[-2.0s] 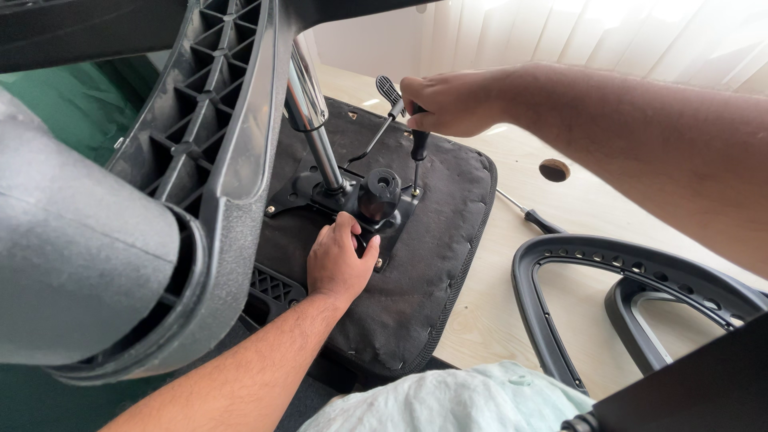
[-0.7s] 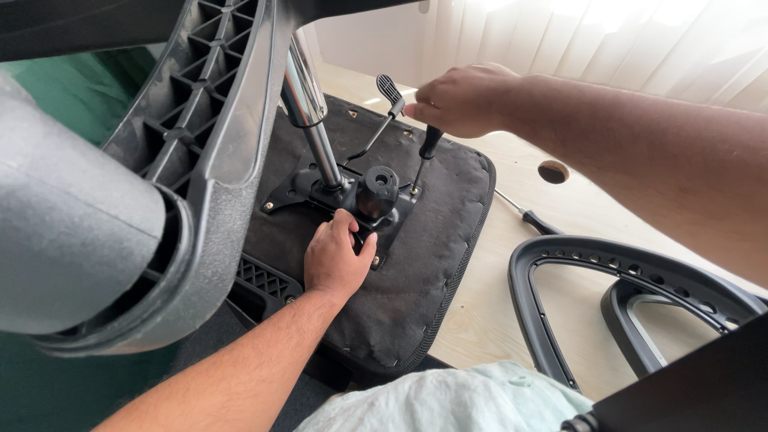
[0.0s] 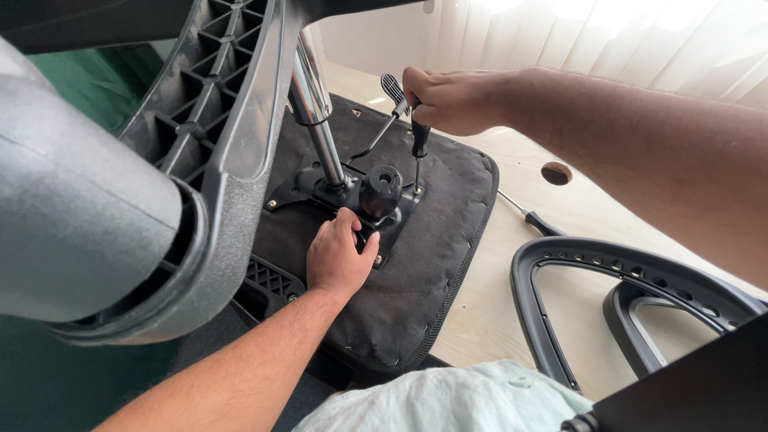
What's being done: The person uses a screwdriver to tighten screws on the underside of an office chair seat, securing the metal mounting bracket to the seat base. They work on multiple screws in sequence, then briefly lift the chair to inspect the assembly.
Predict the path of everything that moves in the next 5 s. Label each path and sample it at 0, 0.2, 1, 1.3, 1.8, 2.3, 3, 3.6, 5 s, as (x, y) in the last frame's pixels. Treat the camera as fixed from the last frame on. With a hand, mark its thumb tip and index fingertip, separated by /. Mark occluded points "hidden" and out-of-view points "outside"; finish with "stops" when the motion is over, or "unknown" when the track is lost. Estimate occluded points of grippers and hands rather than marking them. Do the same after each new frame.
right hand: (406, 108)/(418, 102) (401, 120)/(430, 105) (418, 111)/(427, 103) (402, 119)/(435, 104) (403, 118)/(425, 107) (412, 114)/(422, 103) (414, 109)/(418, 100) (403, 112)/(426, 105) (392, 116)/(426, 109)

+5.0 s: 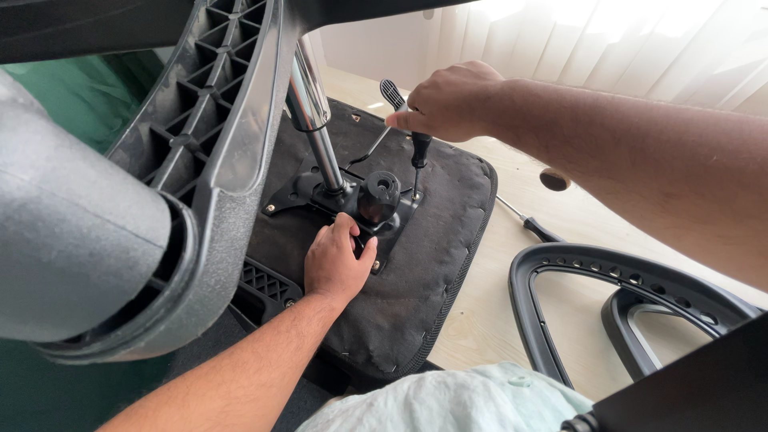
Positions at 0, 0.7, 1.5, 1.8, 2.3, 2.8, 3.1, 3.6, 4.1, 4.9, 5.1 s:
black-handled screwdriver: (420, 150) (415, 146) (411, 150) (413, 149) (439, 147) (519, 229) (524, 249) (496, 270) (465, 295) (443, 288) (443, 288)
black office chair: (359, 230) (359, 229) (359, 229) (359, 229) (359, 229) (354, 221) (354, 219) (346, 217) (331, 231) (317, 230) (318, 227)
left hand: (373, 242)/(354, 237) (373, 241)/(354, 235) (373, 240)/(354, 236) (373, 240)/(355, 236) (374, 241)/(356, 236) (373, 241)/(354, 236) (374, 241)/(356, 235) (383, 260)/(360, 231) (364, 295)/(359, 254) (337, 302)/(348, 252) (306, 316)/(312, 273)
right hand: (392, 122)/(426, 115) (392, 126)/(418, 103) (396, 115)/(426, 125) (400, 111)/(427, 127) (435, 107)/(469, 131) (562, 214)/(556, 233) (549, 270)/(536, 266) (483, 295)/(492, 286) (453, 318)/(477, 307) (420, 335)/(457, 318) (389, 339)/(433, 310)

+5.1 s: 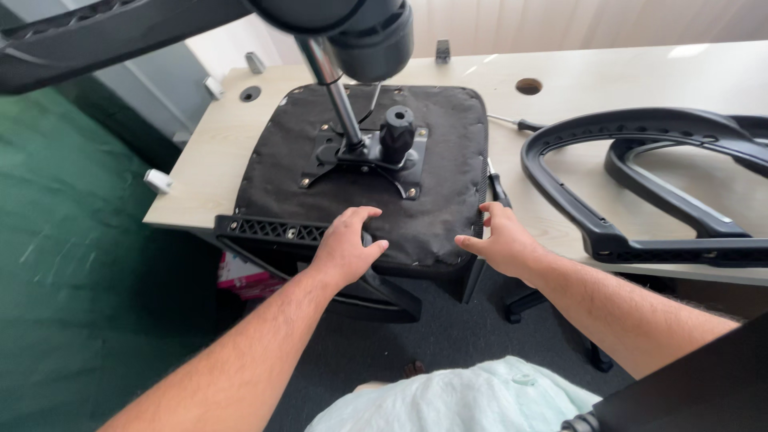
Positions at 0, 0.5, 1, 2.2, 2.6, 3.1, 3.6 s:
black office chair: (364, 172) (364, 174) (329, 166) (311, 163) (332, 152) (350, 148) (358, 152)
left hand: (384, 243)/(374, 209) (305, 240)/(302, 256) (242, 229)/(261, 242) (201, 219)/(257, 235) (222, 213)/(280, 233) (242, 216)/(288, 242) (241, 213)/(288, 235)
right hand: (460, 239)/(485, 207) (466, 235)/(491, 207) (402, 224)/(415, 196) (277, 249)/(278, 214) (237, 219)/(239, 209) (261, 222)/(272, 217) (257, 199)/(263, 192)

